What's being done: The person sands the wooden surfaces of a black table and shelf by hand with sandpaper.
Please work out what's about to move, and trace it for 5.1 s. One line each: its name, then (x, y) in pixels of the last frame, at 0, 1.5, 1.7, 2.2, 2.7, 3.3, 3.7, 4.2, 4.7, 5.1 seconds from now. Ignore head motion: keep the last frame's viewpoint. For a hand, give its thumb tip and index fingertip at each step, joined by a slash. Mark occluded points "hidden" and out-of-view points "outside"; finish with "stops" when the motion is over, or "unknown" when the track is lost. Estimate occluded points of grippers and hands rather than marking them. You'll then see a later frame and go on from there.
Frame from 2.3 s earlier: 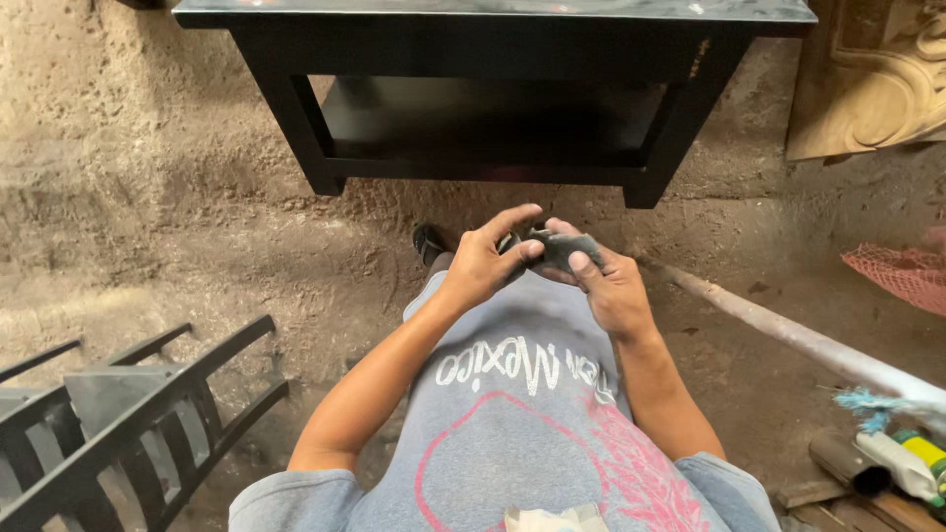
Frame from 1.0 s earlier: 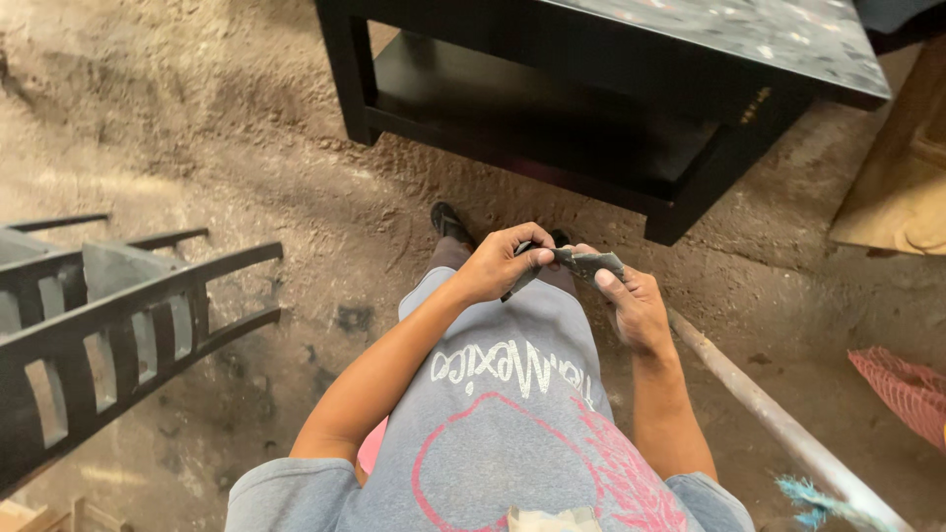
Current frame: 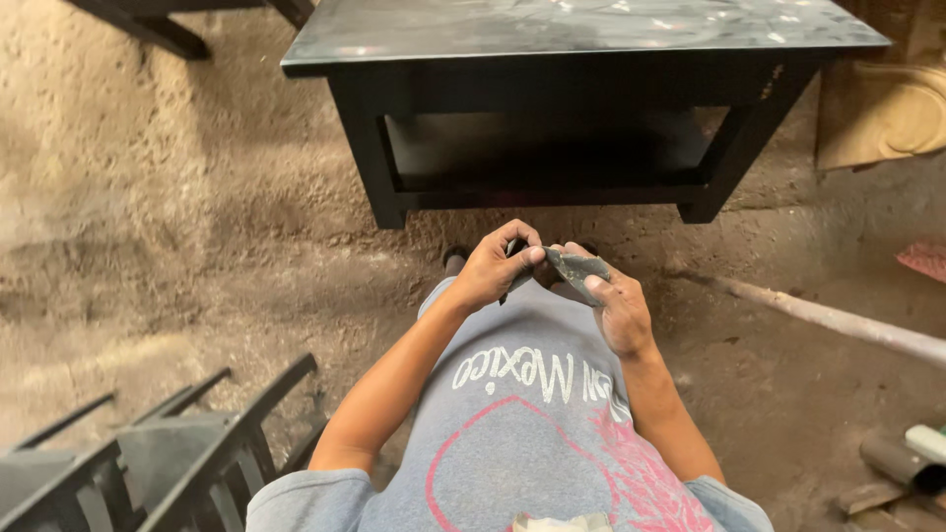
folded gray sandpaper with yellow backing: (576, 270) (781, 257) (864, 236) (828, 216) (814, 135) (821, 117) (821, 97) (809, 122) (828, 98) (827, 115)
folded gray sandpaper with yellow backing: (516, 266) (640, 246) (665, 245) (719, 174) (775, 99) (784, 81) (781, 77) (785, 79) (791, 79) (795, 74)
left hand: (543, 251)/(537, 252) (653, 216)/(650, 220) (668, 204)/(661, 216) (745, 126)/(756, 105) (786, 68)/(808, 49) (786, 62)/(811, 44) (782, 61)/(804, 42) (789, 53)/(809, 36) (791, 58)/(812, 40) (795, 52)/(817, 33)
right hand: (591, 278)/(571, 248) (794, 262)/(766, 234) (878, 236)/(849, 212) (847, 205)/(820, 191) (790, 149)/(820, 124) (802, 131)/(827, 109) (806, 108)/(832, 85) (798, 126)/(819, 106) (815, 112)/(836, 90) (799, 129)/(833, 103)

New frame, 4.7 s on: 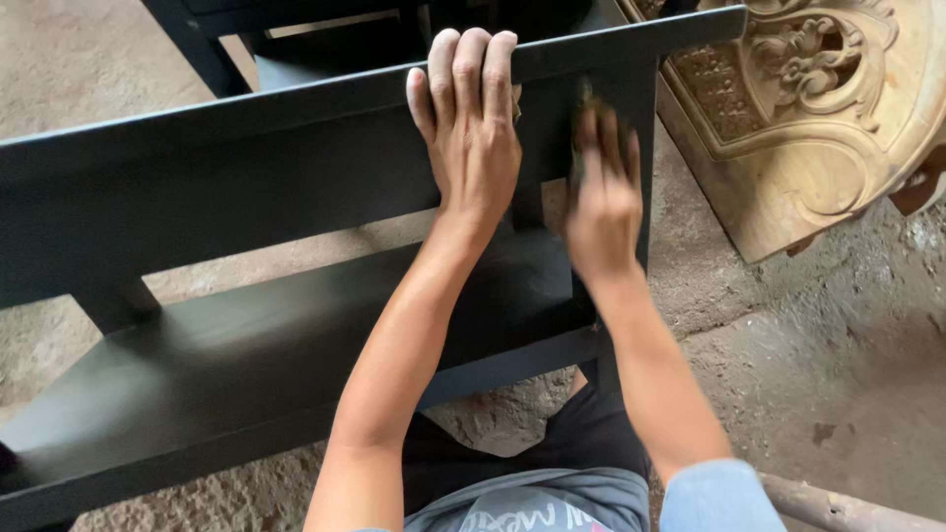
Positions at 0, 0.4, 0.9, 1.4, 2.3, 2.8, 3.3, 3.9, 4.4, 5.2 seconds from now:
folded gray sandpaper with yellow backing: (590, 126) (599, 149) (604, 139) (604, 104) (610, 141) (607, 108) (624, 159) (607, 137) (606, 80) (615, 112)
folded gray sandpaper with yellow backing: (516, 103) (516, 94) (516, 98) (516, 96) (510, 90) (512, 88) (514, 89) (516, 72) (517, 87) (512, 85)
left hand: (505, 78)/(501, 30) (502, 66)/(501, 17) (507, 69)/(503, 23) (507, 63)/(503, 18) (502, 61)/(498, 11) (502, 60)/(498, 10) (504, 58)/(503, 8) (509, 51)/outside (508, 53)/(504, 1) (501, 51)/(499, 2)
right hand: (585, 151)/(593, 112) (576, 179)/(597, 130) (579, 169)/(593, 127) (592, 133)/(613, 87) (587, 178)/(597, 141) (583, 142)/(589, 103) (609, 189)/(622, 141) (589, 174)/(604, 123) (581, 123)/(601, 69) (598, 133)/(599, 126)

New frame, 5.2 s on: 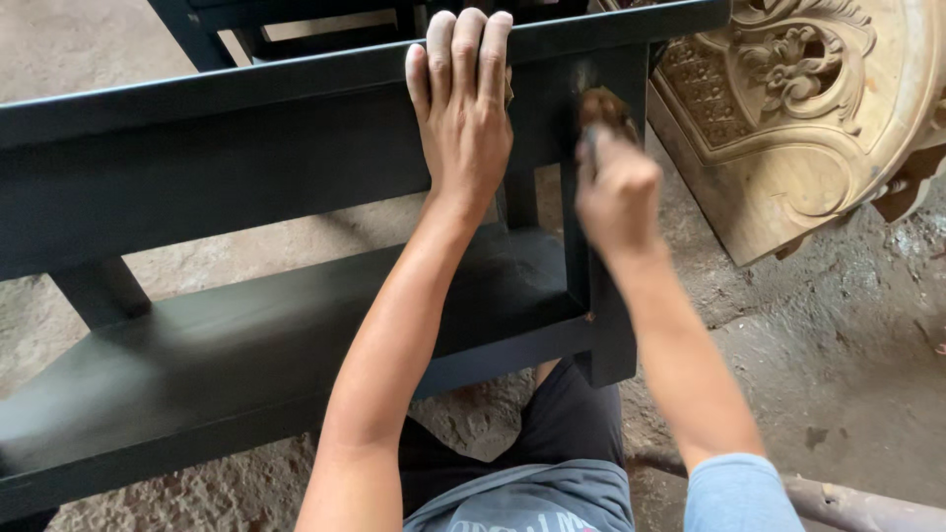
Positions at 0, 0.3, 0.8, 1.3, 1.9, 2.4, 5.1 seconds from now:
folded gray sandpaper with yellow backing: (600, 115) (591, 78) (606, 188) (608, 75) (498, 104) (330, 131) (257, 218)
left hand: (498, 58)/(497, 13) (495, 64)/(496, 13) (480, 50)/outside (492, 69)/outside (413, 70)/(383, 18) (194, 96)/(128, 50) unknown
right hand: (586, 134)/(585, 129) (583, 105)/(589, 78) (591, 205)/(592, 175) (587, 115)/(602, 61) (456, 190)/(501, 90) (365, 213)/(327, 129) (256, 275)/(237, 250)

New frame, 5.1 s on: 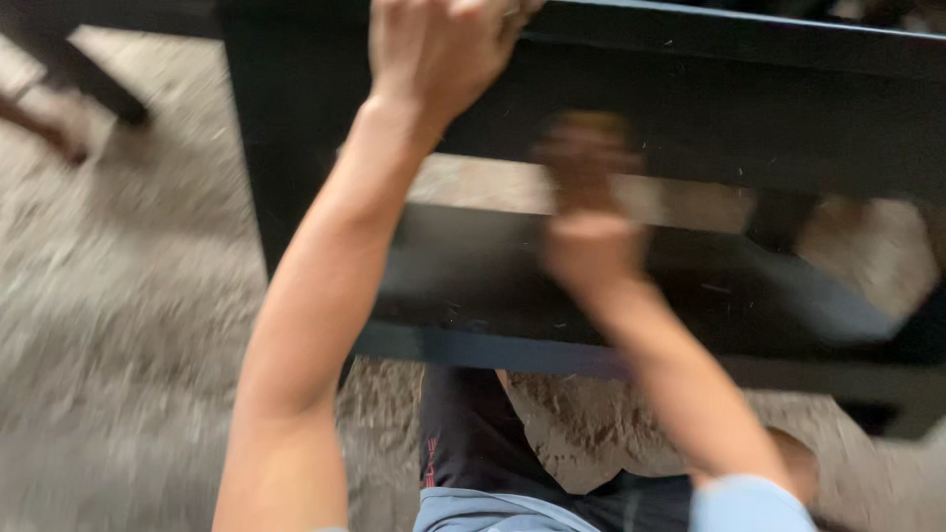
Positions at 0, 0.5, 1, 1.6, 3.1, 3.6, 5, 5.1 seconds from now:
folded gray sandpaper with yellow backing: (588, 136) (906, 168) outside outside (844, 209) (398, 96) (727, 140) (766, 154)
folded gray sandpaper with yellow backing: hidden (624, 32) outside (517, 7) hidden (303, 101) hidden hidden
right hand: (554, 187)/(555, 158) (828, 218)/(839, 196) outside (923, 232)/(919, 215) (796, 213)/(838, 159) (392, 161)/(369, 113) (689, 184)/(699, 147) (729, 191)/(746, 150)

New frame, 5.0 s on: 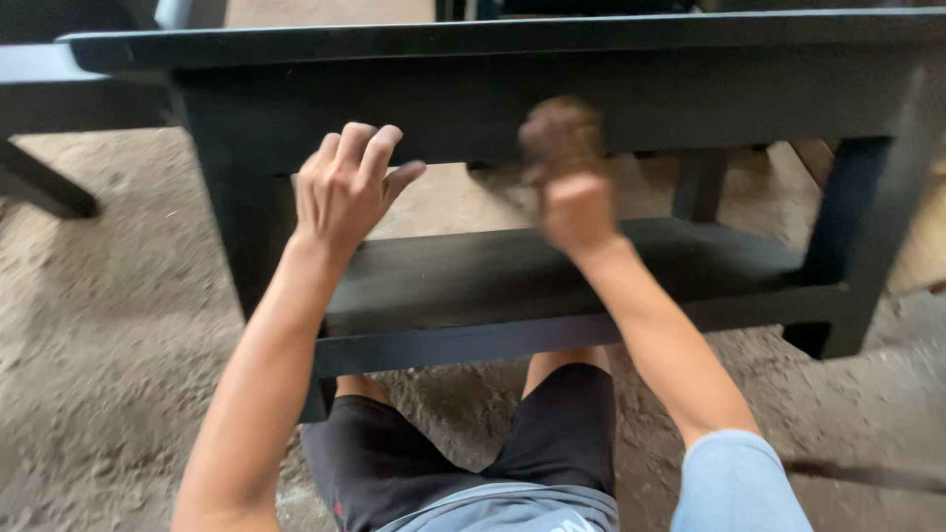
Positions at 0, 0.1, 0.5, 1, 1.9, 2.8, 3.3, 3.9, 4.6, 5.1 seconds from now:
folded gray sandpaper with yellow backing: (562, 123) (595, 128) (732, 124) (578, 99) (420, 120) (802, 104) (676, 138) (428, 45) (772, 21) (919, 38)
folded gray sandpaper with yellow backing: hidden hidden hidden hidden hidden hidden hidden (276, 215) (377, 111) (477, 10)
left hand: (414, 158)/(386, 133) (430, 182)/(397, 137) (425, 161)/(414, 100) (393, 184)/(374, 134) (298, 227)/(199, 208) (519, 170)/(535, 124) (484, 174)/(527, 125) (302, 203)/(285, 194) (273, 198)/(241, 185) (533, 3)/outside
right hand: (543, 167)/(542, 133) (576, 166)/(578, 128) (735, 151)/(736, 126) (584, 135)/(592, 134) (425, 162)/(406, 136) (785, 148)/(773, 156) (676, 193)/(674, 166) (401, 83)/(405, 53) (737, 79)/(760, 41) (884, 69)/(917, 37)

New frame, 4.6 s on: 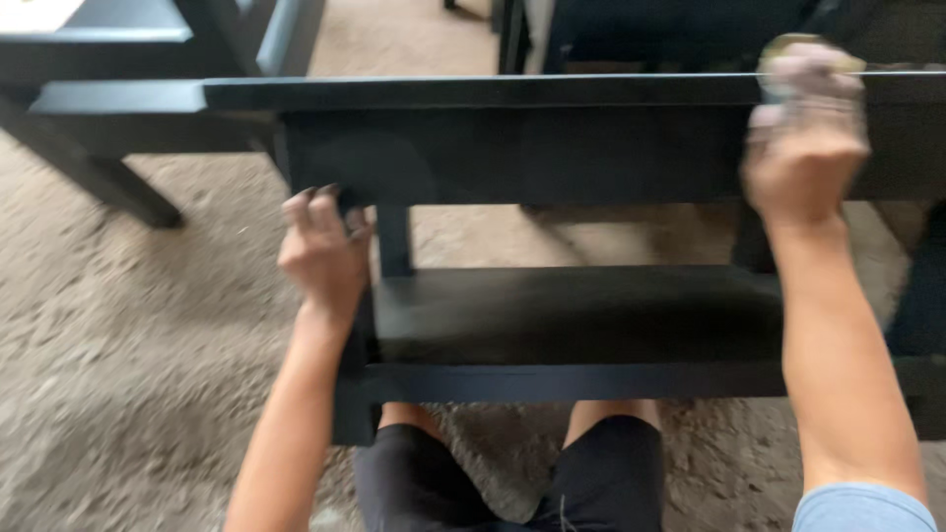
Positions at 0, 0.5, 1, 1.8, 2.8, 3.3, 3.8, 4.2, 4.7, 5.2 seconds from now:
folded gray sandpaper with yellow backing: (807, 62) (945, 85) (945, 40) outside hidden hidden hidden hidden hidden hidden
folded gray sandpaper with yellow backing: (458, 131) (552, 49) (696, 12) outside (813, 75) (574, 224) (306, 283) (744, 294) (776, 230) (506, 190)
left hand: (353, 208)/(329, 194) (599, 44)/outside outside outside (784, 84)/(789, 78) (558, 246)/(558, 217) (321, 287)/(312, 294) (761, 303)/(702, 294) (732, 281)/(647, 226) (453, 174)/(424, 175)
right hand: (778, 110)/(797, 80) (915, 111)/(943, 85) outside outside outside outside (620, 115)/(599, 113) (769, 341)/(732, 274) (817, 233)/(750, 217) (501, 209)/(475, 230)

